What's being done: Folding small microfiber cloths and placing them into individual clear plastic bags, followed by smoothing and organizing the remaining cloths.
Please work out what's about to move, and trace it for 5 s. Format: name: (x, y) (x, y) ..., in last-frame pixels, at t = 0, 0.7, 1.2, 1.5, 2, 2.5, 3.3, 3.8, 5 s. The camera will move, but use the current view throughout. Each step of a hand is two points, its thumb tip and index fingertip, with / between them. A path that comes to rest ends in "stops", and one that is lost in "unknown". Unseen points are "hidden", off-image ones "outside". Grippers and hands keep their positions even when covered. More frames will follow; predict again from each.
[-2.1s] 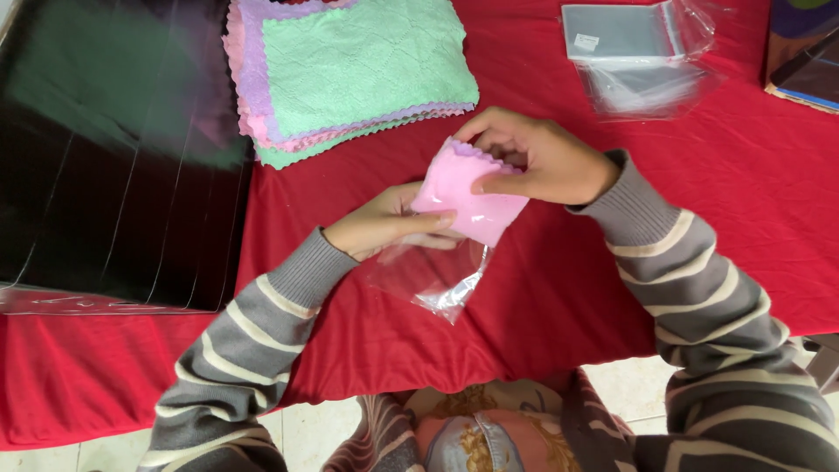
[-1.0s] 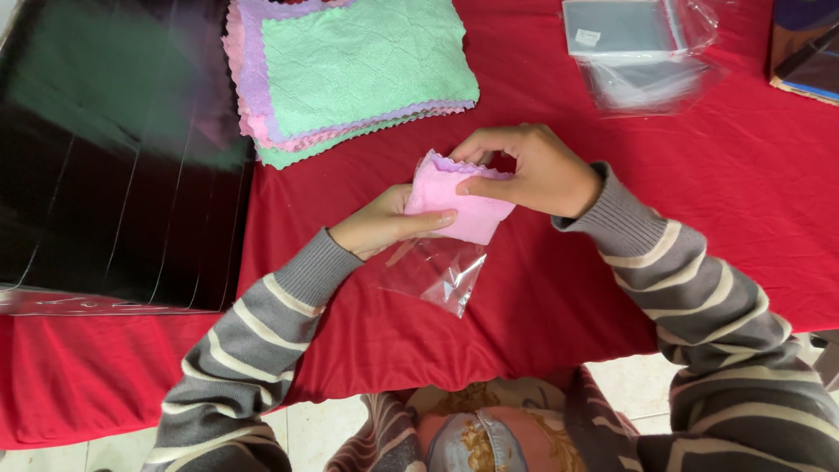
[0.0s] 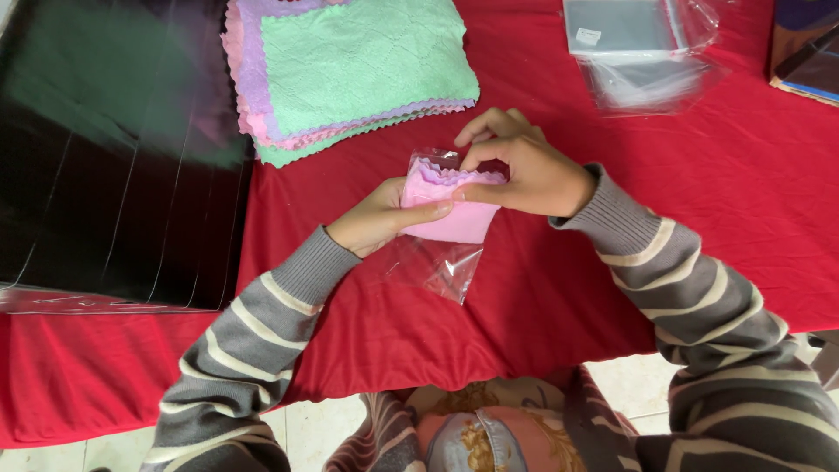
folded pink microfiber cloth: (450, 203) (454, 208) (446, 208) (439, 198) (453, 221) (449, 228) (437, 215) (438, 211) (445, 218)
clear plastic bag: (444, 226) (448, 228) (444, 220) (438, 210) (451, 230) (448, 228) (437, 213) (438, 208) (444, 216)
left hand: (454, 209)/(461, 187) (464, 211)/(470, 189) (454, 204)/(457, 184) (447, 190)/(450, 172) (467, 215)/(470, 195) (465, 216)/(473, 182) (444, 187)/(462, 156) (438, 180)/(457, 149) (444, 180)/(465, 160)
right hand: (465, 195)/(468, 178) (459, 184)/(459, 173) (467, 190)/(466, 170) (474, 176)/(475, 164) (456, 194)/(451, 177) (455, 197)/(451, 189) (483, 205)/(473, 192) (479, 197)/(462, 179) (475, 179)/(480, 189)

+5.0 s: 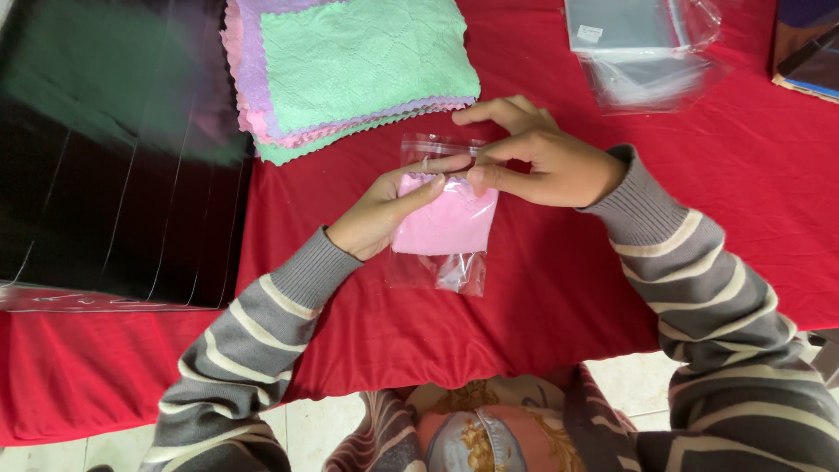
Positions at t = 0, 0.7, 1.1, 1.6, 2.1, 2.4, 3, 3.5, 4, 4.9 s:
folded pink microfiber cloth: (444, 216) (436, 209) (447, 223) (448, 227) (440, 213) (427, 191) (428, 182) (428, 167) (435, 179) (456, 231)
clear plastic bag: (443, 215) (437, 208) (446, 222) (447, 225) (440, 207) (425, 185) (428, 178) (428, 175) (435, 175) (450, 233)
left hand: (443, 179)/(464, 158) (431, 168)/(457, 147) (452, 194)/(474, 164) (451, 191)/(473, 163) (432, 170)/(453, 145) (419, 147)/(431, 129) (403, 144)/(408, 145) (426, 157)/(415, 139) (438, 198)/(447, 173) (456, 247)/(466, 230)
right hand: (474, 178)/(480, 187) (478, 195)/(468, 187) (460, 219)/(426, 178) (455, 224)/(434, 194) (459, 185)/(437, 146) (460, 146)/(454, 128) (461, 145)/(462, 108) (457, 152)/(456, 132) (487, 109)/(499, 60) (474, 211)/(455, 194)

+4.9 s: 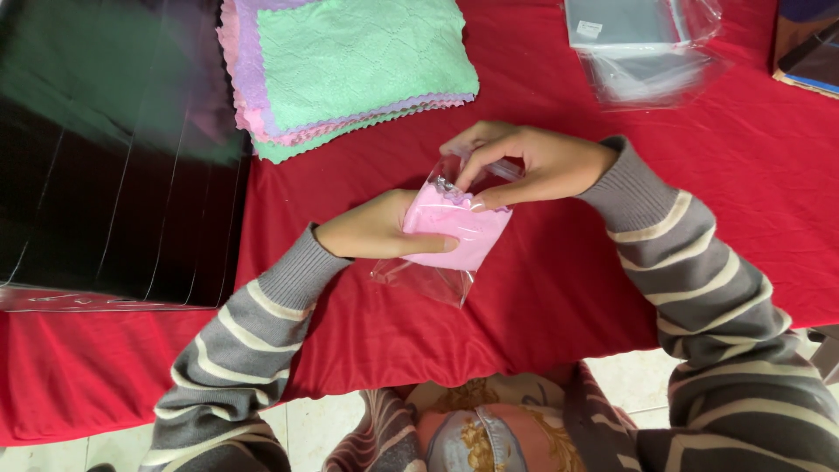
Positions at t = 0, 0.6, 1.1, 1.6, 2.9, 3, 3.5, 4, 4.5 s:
folded pink microfiber cloth: (454, 227) (456, 235) (428, 177) (417, 124) (408, 117) (412, 117) (423, 122) (415, 112) (418, 119)
clear plastic bag: (448, 229) (447, 240) (418, 187) (405, 125) (397, 112) (403, 111) (410, 115) (403, 106) (402, 110)
left hand: (455, 243)/(464, 226) (454, 251)/(460, 234) (358, 114)/(444, 163) (403, 138)/(399, 106) (366, 123)/(400, 102) (348, 115)/(396, 100) (388, 143)/(415, 109) (380, 129)/(402, 97) (387, 146)/(408, 107)
right hand: (472, 207)/(453, 190) (453, 209)/(453, 196) (471, 164)/(462, 163) (454, 143)/(456, 134) (453, 169)/(434, 158) (458, 171)/(431, 160) (455, 177)/(423, 168) (456, 168)/(427, 171) (447, 163)/(428, 151)

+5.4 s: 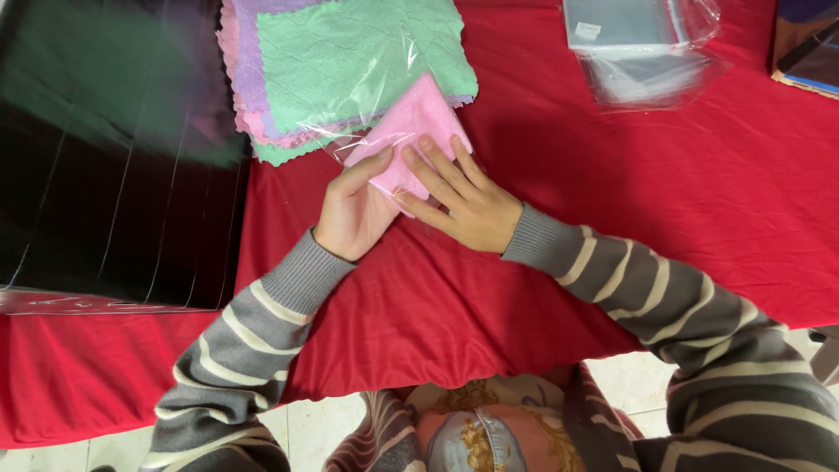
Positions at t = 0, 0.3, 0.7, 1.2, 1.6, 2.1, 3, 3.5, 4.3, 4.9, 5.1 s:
folded pink microfiber cloth: (410, 139) (409, 139) (407, 139) (406, 138) (405, 136) (406, 134) (372, 117) (412, 146) (478, 243) (461, 226) (465, 225)
clear plastic bag: (399, 126) (400, 128) (402, 133) (407, 140) (410, 142) (414, 145) (387, 138) (421, 164) (491, 233) (476, 209) (480, 210)
left hand: (392, 153)/(416, 127) (394, 156)/(411, 130) (405, 160)/(417, 130) (410, 165)/(419, 133) (417, 167)/(425, 132) (430, 173)/(423, 141) (383, 147)/(384, 122) (413, 175)/(432, 147) (441, 214)/(450, 209) (447, 226)/(457, 203) (455, 230)/(472, 196)
right hand: (421, 209)/(392, 189) (418, 209)/(388, 184) (418, 204)/(385, 183) (415, 200)/(388, 181) (412, 199)/(391, 181) (409, 199)/(393, 177) (471, 163)/(451, 171) (453, 155)/(449, 146) (475, 196)/(451, 182) (442, 257)/(433, 194) (456, 280)/(453, 213)

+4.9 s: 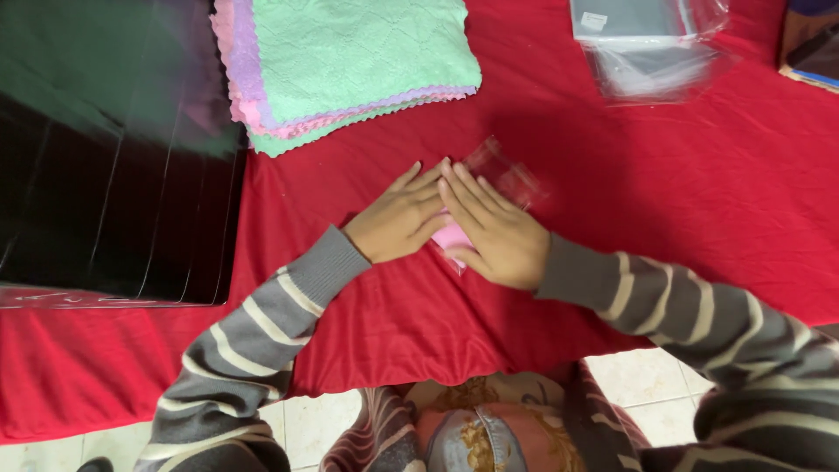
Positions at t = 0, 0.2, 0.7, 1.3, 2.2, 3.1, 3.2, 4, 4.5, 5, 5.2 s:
folded pink microfiber cloth: (465, 220) (469, 218) (466, 213) (470, 201) (469, 202) (467, 202) (467, 200) (462, 199) (443, 154) (467, 182) (458, 208)
clear plastic bag: (481, 203) (485, 204) (478, 194) (471, 182) (472, 182) (469, 179) (469, 177) (462, 178) (469, 154) (494, 156) (475, 182)
left hand: (451, 219)/(461, 196) (459, 224)/(476, 189) (462, 221)/(452, 166) (464, 220)/(463, 167) (476, 228)/(459, 173) (425, 170)/(440, 168) (428, 174)/(440, 166) (473, 230)/(480, 189) (402, 138)/(432, 140) (425, 158)/(427, 155) (421, 178)/(426, 170)
right hand: (445, 251)/(437, 186) (459, 275)/(457, 206) (472, 264)/(457, 202) (471, 250)/(469, 187) (477, 252)/(468, 190) (524, 165)/(505, 143) (529, 161)/(513, 132) (563, 137)/(551, 112) (495, 223)/(471, 225) (505, 193)/(495, 186) (499, 214)/(489, 204)

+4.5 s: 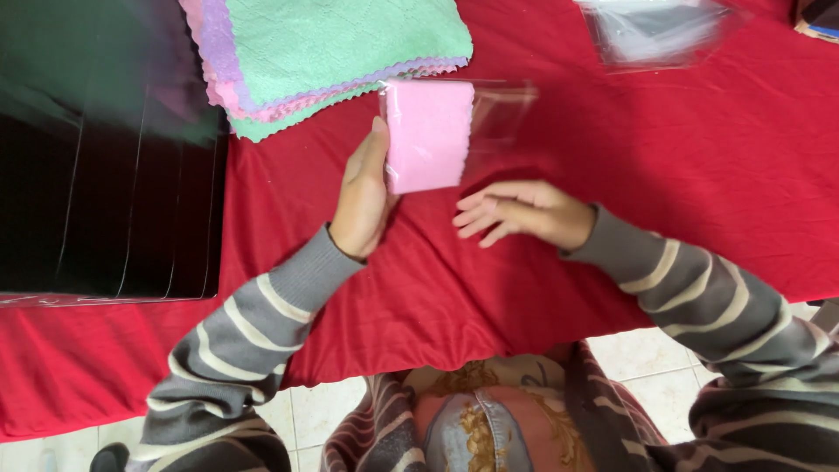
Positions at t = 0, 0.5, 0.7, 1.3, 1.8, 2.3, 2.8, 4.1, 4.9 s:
folded pink microfiber cloth: (427, 135) (455, 163) (448, 191) (444, 198) (437, 198) (444, 201) (450, 205) (443, 179) (461, 155)
clear plastic bag: (455, 134) (483, 134) (465, 163) (458, 175) (451, 178) (456, 177) (457, 179) (448, 156) (460, 132)
left hand: (382, 119)/(416, 120) (409, 140)/(413, 136) (408, 162)/(412, 153) (476, 218)/(450, 144) (481, 228)/(449, 154) (471, 209)/(451, 159) (459, 187)/(435, 163) (417, 171)/(407, 148) (428, 173)/(422, 140)
right hand: (486, 206)/(461, 209) (496, 173)/(486, 166) (491, 196)/(480, 185) (464, 219)/(463, 163) (457, 244)/(455, 177) (465, 248)/(455, 187) (507, 217)/(478, 172) (504, 166)/(495, 179) (501, 182)/(492, 149)

